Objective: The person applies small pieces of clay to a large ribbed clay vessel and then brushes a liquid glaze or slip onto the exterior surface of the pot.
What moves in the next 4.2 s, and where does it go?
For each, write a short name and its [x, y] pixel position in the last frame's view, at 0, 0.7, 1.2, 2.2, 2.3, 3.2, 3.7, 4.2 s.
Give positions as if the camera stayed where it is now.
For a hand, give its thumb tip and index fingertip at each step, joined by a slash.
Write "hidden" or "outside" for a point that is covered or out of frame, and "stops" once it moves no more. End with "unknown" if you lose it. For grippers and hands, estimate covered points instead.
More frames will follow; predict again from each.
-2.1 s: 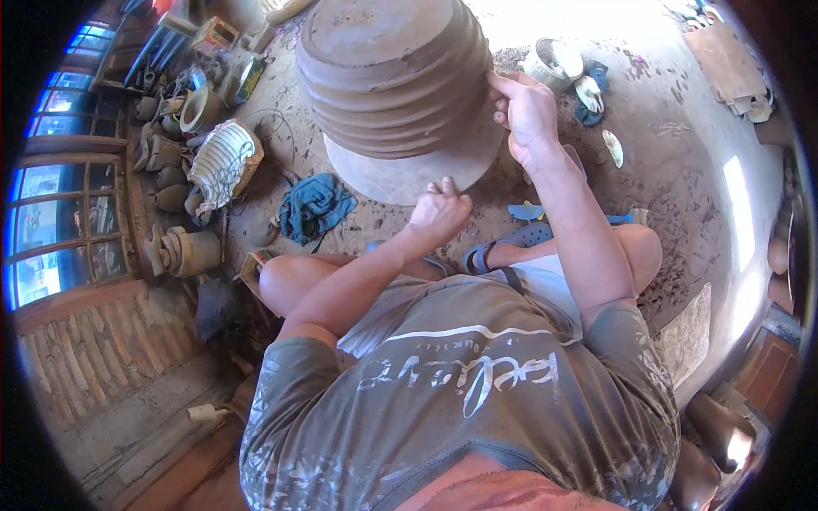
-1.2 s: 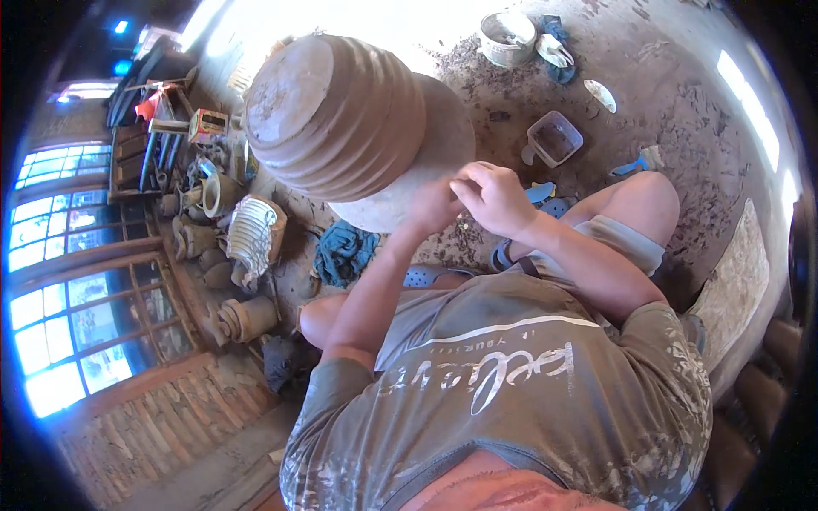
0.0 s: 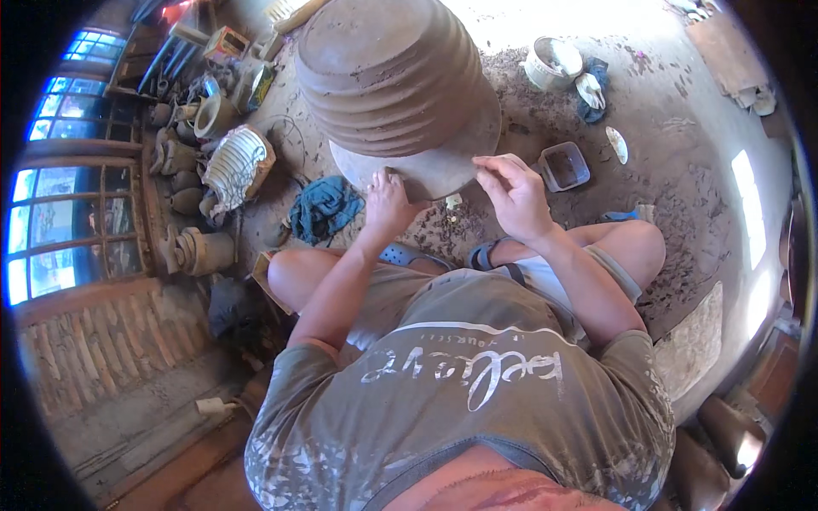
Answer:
round pottery turntable: [422, 166] [417, 169] [418, 171] [423, 172] [423, 171] [397, 170] [409, 167] [412, 177]
small lump of clay: [391, 175] [409, 173] [369, 160] [376, 167] [383, 167] hidden hidden [377, 173]
left hand: [427, 203]/[396, 180] [430, 204]/[409, 182] [377, 201]/[367, 185] [391, 206]/[375, 184] [401, 209]/[382, 188] [455, 187]/[449, 174] [440, 200]/[420, 191] [381, 205]/[377, 189]
right hand: [481, 172]/[480, 170] [416, 146]/[408, 137] [439, 137]/[430, 135] [476, 70]/[480, 77] [475, 76]/[480, 84] [426, 153]/[430, 143] [460, 105]/[466, 102] [436, 115]/[462, 115]

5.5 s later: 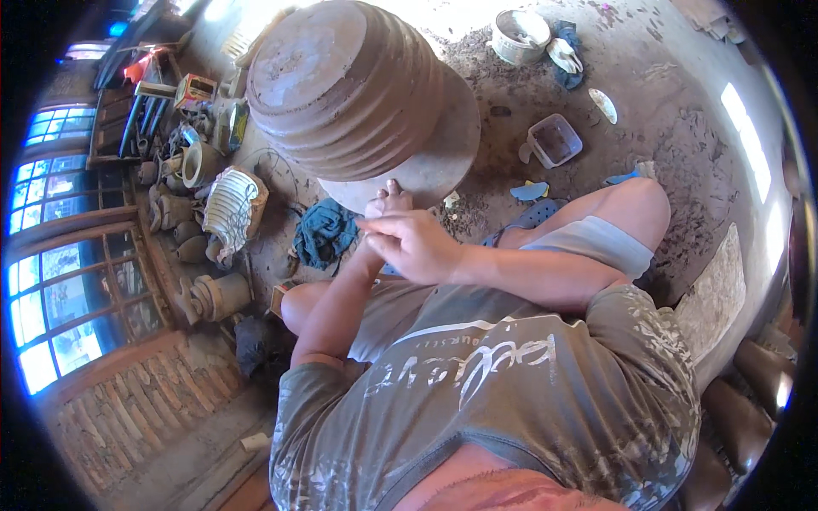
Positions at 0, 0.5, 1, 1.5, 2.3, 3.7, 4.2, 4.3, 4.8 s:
small lump of clay: hidden [419, 213] [423, 212] [373, 188] hidden [416, 218] [432, 216] [436, 216] hidden
left hand: [407, 207]/[401, 194] [410, 193]/[434, 214] [418, 200]/[428, 202] [416, 206]/[374, 190] [358, 212]/[346, 170] [416, 203]/[432, 214] [431, 207]/[443, 212] [432, 210]/[444, 215] [436, 197]/[408, 192]
right hand: [375, 234]/[361, 205] [434, 224]/[432, 213] [437, 213]/[438, 202] [426, 124]/[430, 115] [470, 68]/[464, 56] [428, 223]/[420, 212] [441, 223]/[436, 212] [439, 223]/[437, 212] [423, 142]/[424, 131]

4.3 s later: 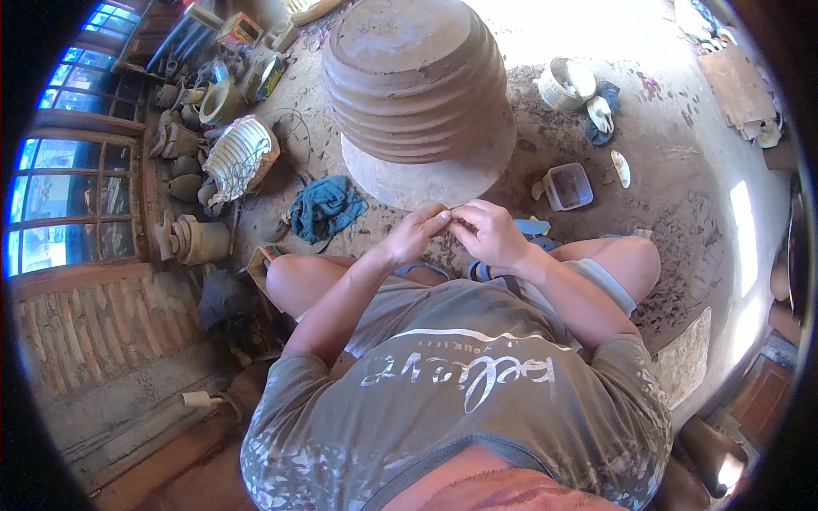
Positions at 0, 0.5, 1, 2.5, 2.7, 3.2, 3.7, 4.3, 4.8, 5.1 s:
small lump of clay: [450, 221] hidden hidden hidden hidden [430, 215] [446, 222] [397, 178] stops
left hand: [448, 214]/[456, 223] [449, 205]/[423, 192] [429, 213]/[401, 193] [464, 215]/[465, 189] [449, 212]/[441, 191] [415, 192]/[443, 199] [439, 196]/[456, 226] [410, 183]/[394, 175] [406, 189]/[392, 181] [421, 205]/[386, 165]
right hand: [453, 227]/[453, 217] [471, 147]/[474, 137] [447, 135]/[465, 135] [437, 182]/[461, 123] [456, 167]/[460, 133] [439, 235]/[437, 209] [458, 235]/[450, 215] [489, 194]/[490, 185] [490, 160]/[488, 143] [474, 134]/[474, 113]

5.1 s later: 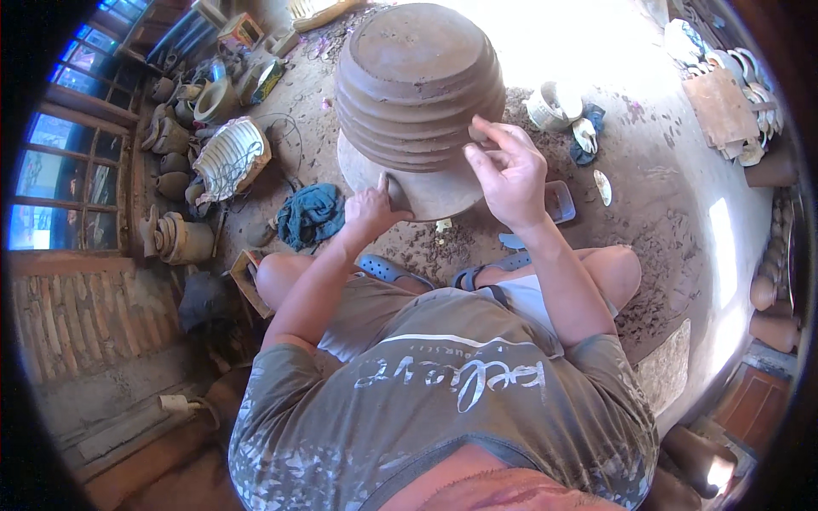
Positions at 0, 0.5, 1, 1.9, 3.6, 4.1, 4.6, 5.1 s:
small lump of clay: [394, 190] [402, 196] [374, 186] [385, 194] [420, 202] [442, 232] [439, 227] hidden
left hand: [411, 215]/[379, 174] [421, 227]/[388, 178] [380, 221]/[372, 181] [397, 226]/[380, 179] [426, 211]/[412, 197] [432, 205]/[453, 227] [447, 212]/[442, 223] [444, 222]/[430, 208]
right hand: [473, 144]/[474, 125] [464, 130]/[471, 121] [452, 132]/[477, 134] [486, 135]/[492, 100] [440, 197]/[444, 193] [455, 238]/[449, 228] [461, 231]/[463, 225] [476, 215]/[476, 206]

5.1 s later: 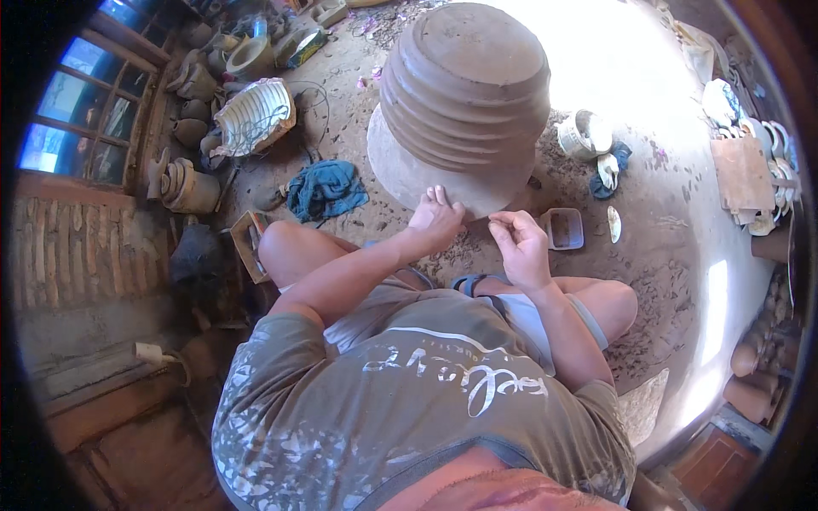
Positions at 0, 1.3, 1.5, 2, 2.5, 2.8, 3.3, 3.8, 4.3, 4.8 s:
round pottery turntable: [447, 180] [443, 179] [442, 180] [436, 180] [441, 188] [439, 190] [440, 195] [439, 190] [426, 185] [445, 184]
left hand: [457, 225]/[446, 208] [454, 220]/[451, 212] [450, 219]/[446, 212] [439, 221]/[434, 212] [403, 202]/[402, 195] [387, 186]/[388, 179] [373, 165]/[374, 160] [383, 188]/[382, 182] [466, 230]/[456, 220] [465, 204]/[453, 221]
right hand: [494, 224]/[495, 216] [507, 171]/[510, 162] [476, 158]/[477, 150] [457, 146]/[453, 141] [465, 148]/[462, 145] [471, 152]/[466, 148] [504, 156]/[497, 151] [525, 151]/[537, 125] [468, 168]/[488, 131] [479, 228]/[489, 216]

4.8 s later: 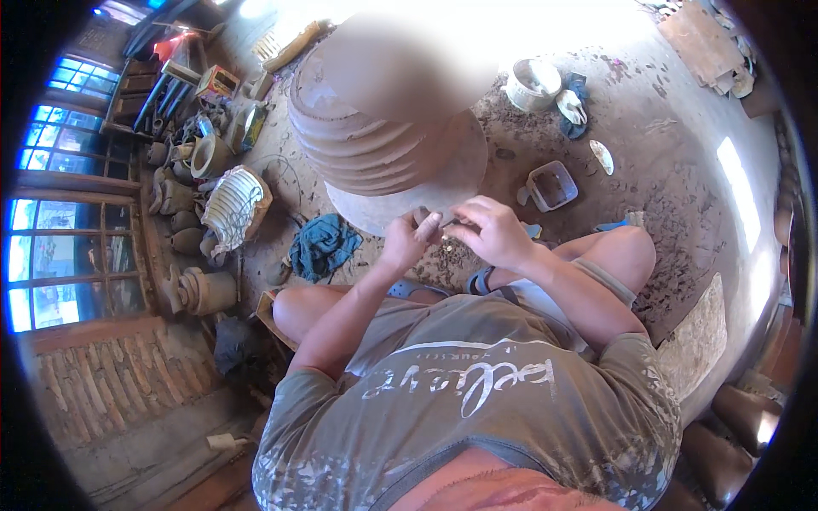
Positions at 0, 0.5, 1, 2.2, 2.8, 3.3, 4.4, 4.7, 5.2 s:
small lump of clay: [428, 221] [435, 225] [456, 222] hidden hidden hidden hidden hidden hidden
left hand: [436, 212]/[434, 231] [446, 222]/[454, 233] [455, 234]/[438, 221] [421, 233]/[417, 214] [352, 220]/[350, 203] [347, 218]/[345, 201] [499, 232]/[497, 221] [521, 203]/[520, 194] [493, 221]/[486, 206]
right hand: [452, 231]/[457, 216] [454, 238]/[453, 225] [479, 211]/[478, 200] [394, 170]/[389, 168] [411, 168]/[413, 168] [463, 116]/[464, 107] [453, 104]/[458, 110] [440, 116]/[444, 125] [485, 180]/[487, 175]

